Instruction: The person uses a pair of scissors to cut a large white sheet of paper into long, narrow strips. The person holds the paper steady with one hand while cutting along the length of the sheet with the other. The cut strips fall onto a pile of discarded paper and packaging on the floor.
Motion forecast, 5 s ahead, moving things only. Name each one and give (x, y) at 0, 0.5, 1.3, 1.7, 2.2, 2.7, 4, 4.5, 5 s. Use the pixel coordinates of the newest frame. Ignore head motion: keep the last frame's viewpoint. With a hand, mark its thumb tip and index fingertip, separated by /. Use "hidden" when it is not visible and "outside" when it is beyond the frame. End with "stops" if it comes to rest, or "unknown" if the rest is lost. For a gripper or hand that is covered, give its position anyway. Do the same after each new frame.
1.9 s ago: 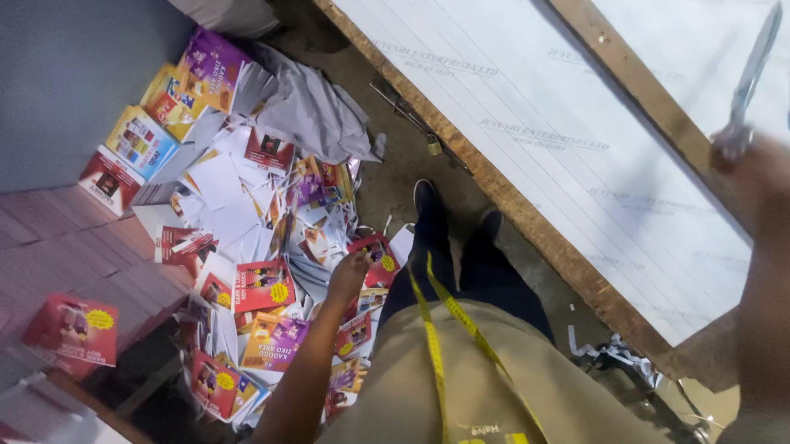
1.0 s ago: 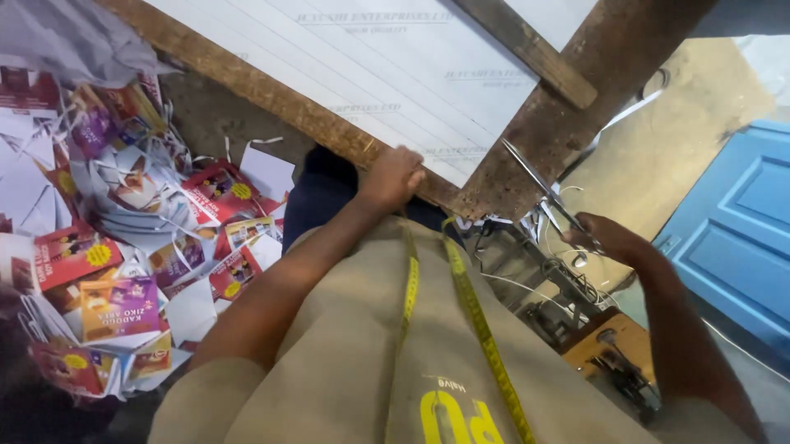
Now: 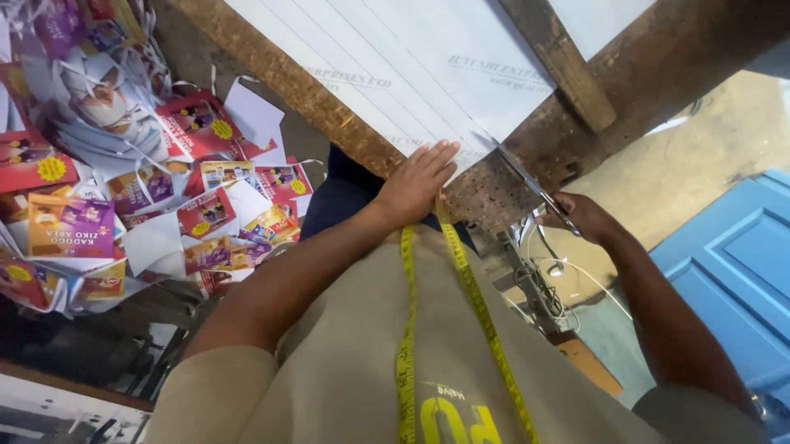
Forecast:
large metal scissors: (531, 181) (528, 183) (524, 175) (514, 166) (504, 152) (486, 132) (444, 88) (427, 71) (415, 56)
left hand: (445, 198)/(456, 167) (437, 195)/(455, 167) (437, 207)/(455, 168) (435, 207)/(453, 169) (432, 208)/(454, 169) (431, 210)/(454, 169) (440, 208)/(454, 169) stops
right hand: (537, 222)/(547, 216) (534, 223)/(547, 222) (527, 209)/(541, 208) (523, 208)/(540, 205) (514, 194)/(531, 195) (492, 179)/(514, 176) (452, 142)/(478, 140) (432, 127)/(462, 125) (420, 108)/(450, 108)

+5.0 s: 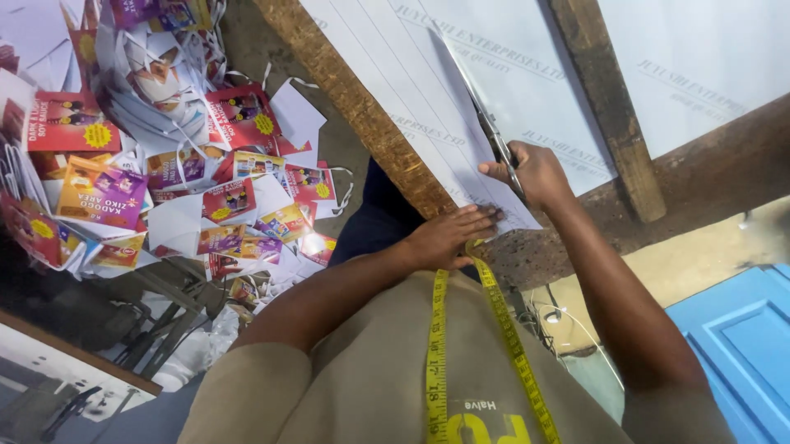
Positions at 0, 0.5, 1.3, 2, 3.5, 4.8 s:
large metal scissors: (485, 121) (484, 120) (467, 98) (448, 59) outside outside
left hand: (479, 263)/(500, 230) (458, 195)/(473, 176) (392, 27)/outside (393, 29)/outside (396, 32)/outside (399, 33)/outside
right hand: (481, 170)/(508, 173) (479, 168)/(506, 173) (461, 146)/(504, 150) (441, 116)/(487, 122) (398, 39)/(441, 52) outside

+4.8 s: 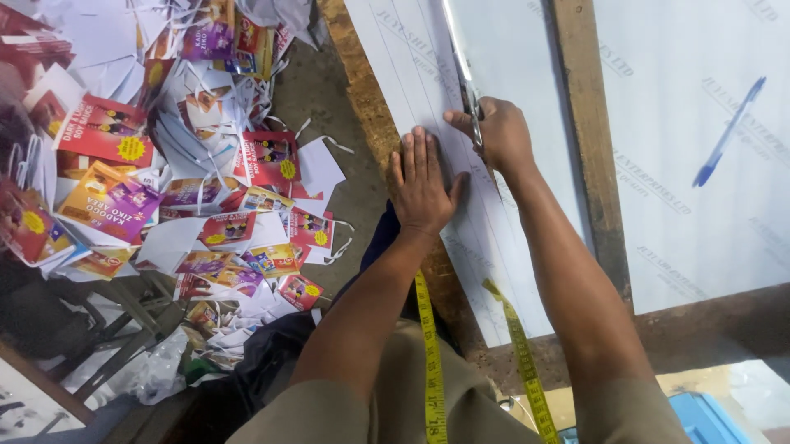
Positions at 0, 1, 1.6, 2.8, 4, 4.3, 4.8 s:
large metal scissors: (465, 76) outside outside outside (543, 286) (533, 394) (517, 360)
left hand: (467, 170)/(429, 133) (465, 174)/(431, 139) (463, 174)/(434, 142) (462, 178)/(435, 144) (475, 184)/(452, 155) (488, 329)/(491, 304) (472, 334)/(475, 328)
right hand: (445, 114)/(477, 131) (419, 41)/(452, 62) outside/(440, 20) outside (536, 323)/(552, 335) (532, 436)/(542, 438) (510, 404)/(521, 402)

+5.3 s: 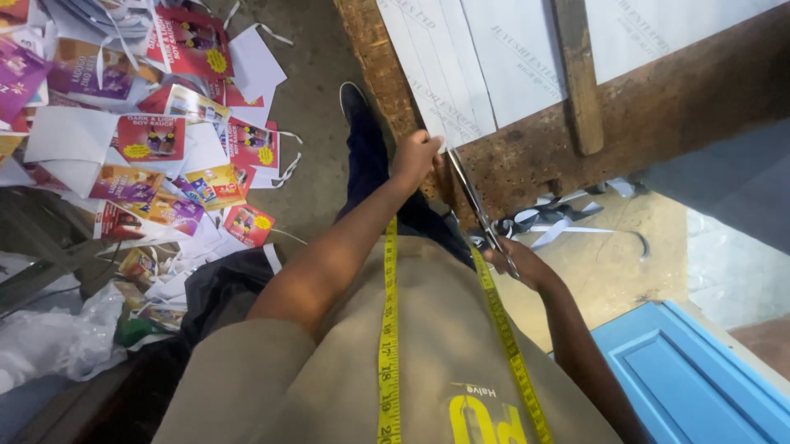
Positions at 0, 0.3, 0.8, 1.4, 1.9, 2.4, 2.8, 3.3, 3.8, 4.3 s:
large metal scissors: (475, 203) (464, 206) (456, 190) (455, 190) (448, 172) (444, 162) (439, 146) (431, 129) (426, 111) (423, 101)
wide white ruled paper strip: (438, 72) (436, 92) (436, 97) (433, 99) (434, 95) (435, 90) (436, 84) (436, 78) (434, 62) (427, 39)
narrow white paper strip: hidden hidden hidden hidden hidden hidden (413, 108) (409, 101) (408, 88) (401, 71)
left hand: (441, 140)/(439, 150) (431, 144)/(428, 161) (432, 147)/(430, 161) (431, 147)/(428, 162) (430, 149)/(426, 162) (430, 152)/(426, 163) (430, 154)/(427, 162) (425, 155)/(423, 163) (427, 155)/(426, 162) (419, 158)/(426, 158)
right hand: (481, 254)/(489, 260) (472, 251)/(475, 249) (457, 230)/(462, 233) (450, 236)/(468, 241) (442, 212)/(455, 211) (437, 211)/(455, 213) (430, 188)/(446, 192) (425, 173)/(439, 173) (423, 157)/(431, 156) (430, 147)/(435, 151)

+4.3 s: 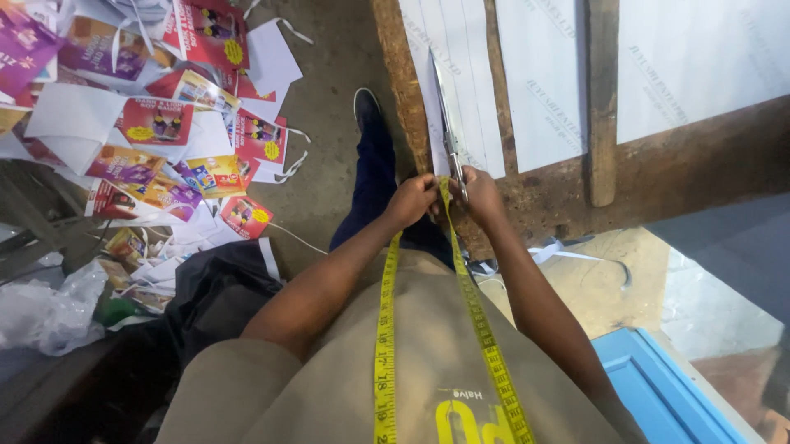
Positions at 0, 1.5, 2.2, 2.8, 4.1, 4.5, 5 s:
large metal scissors: (448, 136) (433, 50) (423, 7) outside outside outside outside
wide white ruled paper strip: (465, 86) (464, 38) stops
narrow white paper strip: (431, 105) (424, 74) (421, 53) (422, 70) (418, 36) (410, 23) outside
left hand: (438, 190)/(444, 190) (434, 185)/(426, 197) (438, 179)/(432, 193) (448, 199)/(445, 201) (440, 212)/(440, 209) (434, 207)/(435, 209) (433, 202)/(432, 214)
right hand: (449, 180)/(454, 185) (415, 98)/(440, 112) (407, 60)/(432, 75) (398, 27)/(424, 43) outside outside outside

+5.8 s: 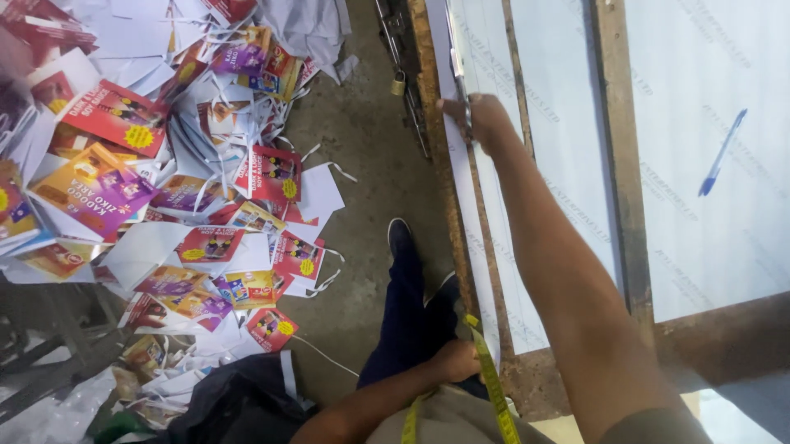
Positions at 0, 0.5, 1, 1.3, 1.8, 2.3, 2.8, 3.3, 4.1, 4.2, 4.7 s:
large metal scissors: (457, 64) (456, 55) (487, 200) (552, 394) (546, 391) (540, 380) (536, 375) (536, 375) (530, 364) stops
wide white ruled paper strip: (494, 173) (494, 173) (494, 173) (494, 173) (494, 173) (477, 223) (482, 229) stops
narrow white paper strip: (464, 185) (464, 190) (467, 208) (466, 229) (485, 276) stops
left hand: (486, 372)/(484, 378) (493, 365)/(487, 365) (497, 354)/(491, 353) (488, 341)/(488, 331) (482, 347)/(468, 349) (517, 338)/(515, 340) (524, 342)/(520, 350) stops
right hand: (436, 102)/(458, 122) (437, 94)/(451, 104) (493, 243)/(490, 251) (557, 442)/outside (545, 440)/(545, 438) (533, 428)/(538, 427) (530, 422)/(533, 416) (529, 418)/(537, 416) (532, 412)/(535, 412) stops

